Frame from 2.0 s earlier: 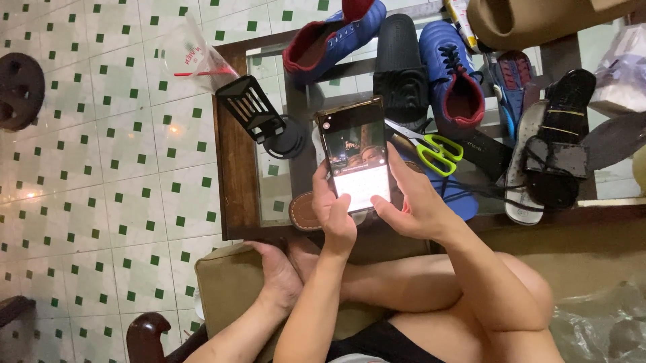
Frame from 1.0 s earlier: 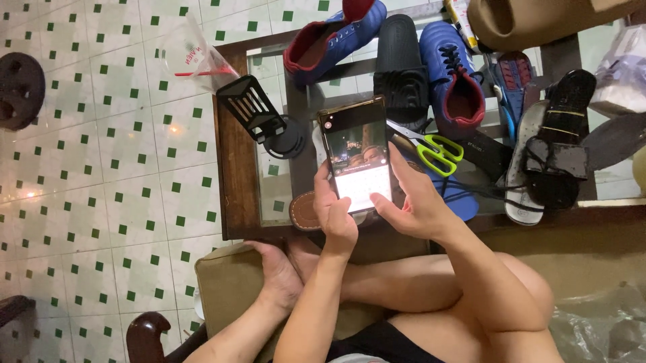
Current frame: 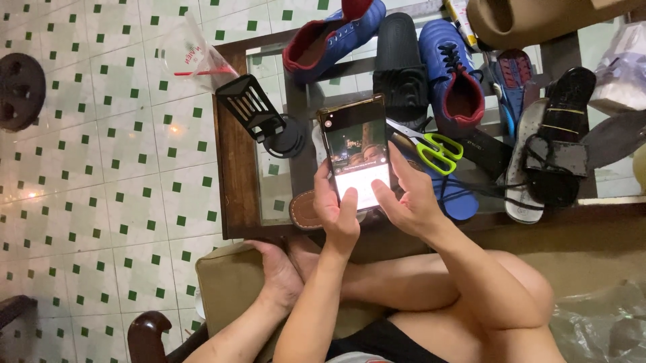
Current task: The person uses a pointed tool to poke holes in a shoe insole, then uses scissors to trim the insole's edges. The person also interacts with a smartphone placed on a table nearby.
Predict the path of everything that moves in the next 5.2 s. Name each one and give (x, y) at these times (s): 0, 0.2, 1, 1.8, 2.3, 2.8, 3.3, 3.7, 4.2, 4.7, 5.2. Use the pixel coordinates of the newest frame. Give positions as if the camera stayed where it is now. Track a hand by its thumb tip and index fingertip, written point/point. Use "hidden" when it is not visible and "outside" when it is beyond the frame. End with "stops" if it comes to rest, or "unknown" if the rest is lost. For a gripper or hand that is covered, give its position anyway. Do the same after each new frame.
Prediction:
left hand: (354, 189)/(334, 156) (348, 186)/(332, 157) (350, 203)/(332, 156) (350, 203)/(330, 158) (349, 206)/(330, 159) (349, 203)/(329, 158) (349, 204)/(329, 157) (349, 206)/(331, 158) (345, 194)/(329, 161) (358, 197)/(335, 161) (355, 203)/(332, 160)
right hand: (369, 184)/(375, 138) (364, 184)/(375, 140) (359, 190)/(378, 142) (381, 191)/(376, 139) (385, 198)/(375, 140) (386, 199)/(376, 142) (382, 198)/(375, 141) (365, 201)/(378, 139) (371, 201)/(374, 143) (370, 190)/(376, 140) (365, 205)/(374, 139)

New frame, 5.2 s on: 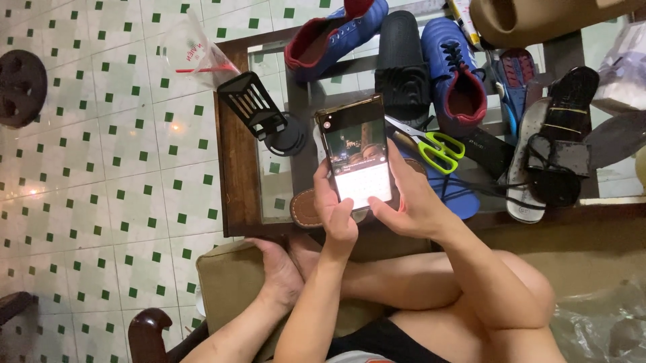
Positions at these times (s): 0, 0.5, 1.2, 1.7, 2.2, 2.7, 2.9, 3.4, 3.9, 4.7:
left hand: (356, 200)/(333, 156) (348, 185)/(331, 157) (351, 202)/(331, 155) (343, 186)/(331, 157) (347, 192)/(332, 156) (349, 185)/(335, 156) (344, 187)/(332, 157) (352, 188)/(335, 156) (349, 191)/(330, 158) (347, 199)/(330, 158)
right hand: (365, 201)/(376, 135) (363, 196)/(374, 138) (385, 187)/(376, 135) (373, 201)/(377, 134) (379, 193)/(377, 136) (369, 183)/(379, 138) (374, 197)/(377, 138) (372, 185)/(377, 138) (369, 201)/(372, 136) (381, 203)/(377, 136)

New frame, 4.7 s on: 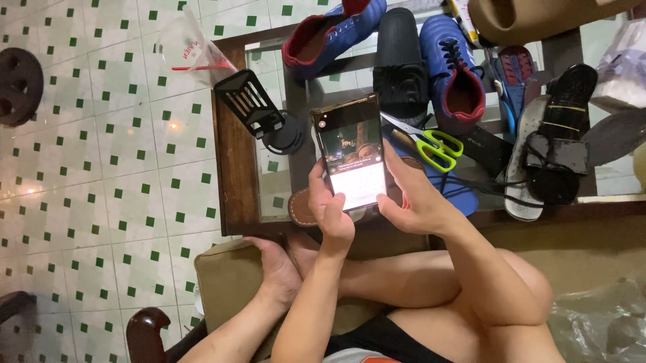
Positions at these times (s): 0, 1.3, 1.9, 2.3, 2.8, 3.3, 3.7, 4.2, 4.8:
smartphone in dark case: (350, 153) (356, 152) (367, 158) (361, 156) (359, 155) stops
left hand: (344, 197)/(327, 156) (351, 207)/(329, 156) (360, 208)/(340, 157) (353, 209)/(334, 159) (353, 207)/(332, 158) (352, 208)/(333, 157) (351, 206)/(331, 156) (348, 188)/(333, 156) (344, 192)/(332, 157)
right hand: (378, 201)/(373, 134) (380, 186)/(377, 139) (379, 169)/(381, 156) (394, 191)/(376, 138) (389, 194)/(375, 137) (388, 194)/(379, 133) (375, 196)/(378, 130) (369, 189)/(376, 134) (365, 205)/(375, 131)

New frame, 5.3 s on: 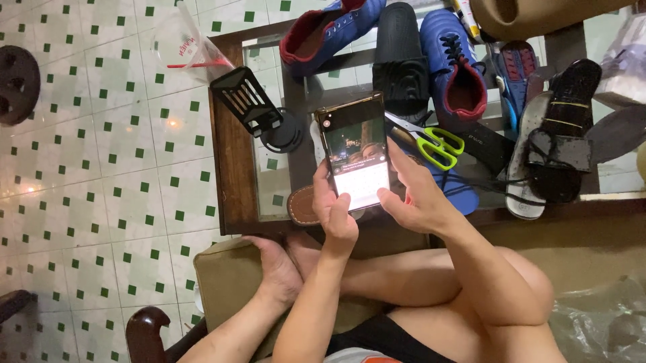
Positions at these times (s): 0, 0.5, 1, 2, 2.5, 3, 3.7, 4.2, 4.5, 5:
left hand: (349, 195)/(332, 156) (342, 192)/(329, 157) (351, 201)/(336, 158) (347, 209)/(328, 160) (355, 201)/(336, 156) (349, 205)/(329, 157) (347, 191)/(334, 156) (342, 193)/(333, 156) stops
right hand: (377, 193)/(375, 131) (380, 184)/(375, 139) (383, 169)/(378, 150) (361, 202)/(379, 129) (364, 182)/(380, 133) (369, 206)/(379, 129) (372, 181)/(379, 132) (372, 197)/(375, 129) (359, 200)/(378, 131) (390, 174)/(378, 137)

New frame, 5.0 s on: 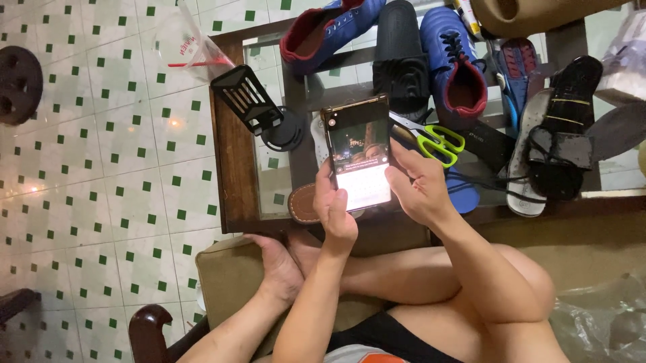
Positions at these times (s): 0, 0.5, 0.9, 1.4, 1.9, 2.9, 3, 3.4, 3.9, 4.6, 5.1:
smartphone in dark case: (359, 153) (362, 155) (356, 153) (265, 128) (215, 70) (220, 72) (219, 73) (236, 67) (241, 66) (242, 69) (247, 69)
left hand: (341, 191)/(333, 155) (344, 192)/(335, 154) (383, 184)/(339, 149) (314, 137)/(257, 131) (264, 88)/(206, 94) (263, 90)/(209, 89) (262, 90)/(209, 89) (274, 88)/(223, 79) (281, 87)/(230, 81) (238, 76)/(228, 78) (255, 102)/(240, 84)
right hand: (389, 170)/(376, 133) (393, 162)/(382, 134) (390, 161)/(372, 138) (397, 169)/(370, 143) (404, 158)/(377, 140) (389, 163)/(371, 145) (389, 163)/(371, 145) (390, 164)/(375, 147) (388, 163)/(374, 146) (392, 160)/(379, 143) (392, 155)/(379, 139)

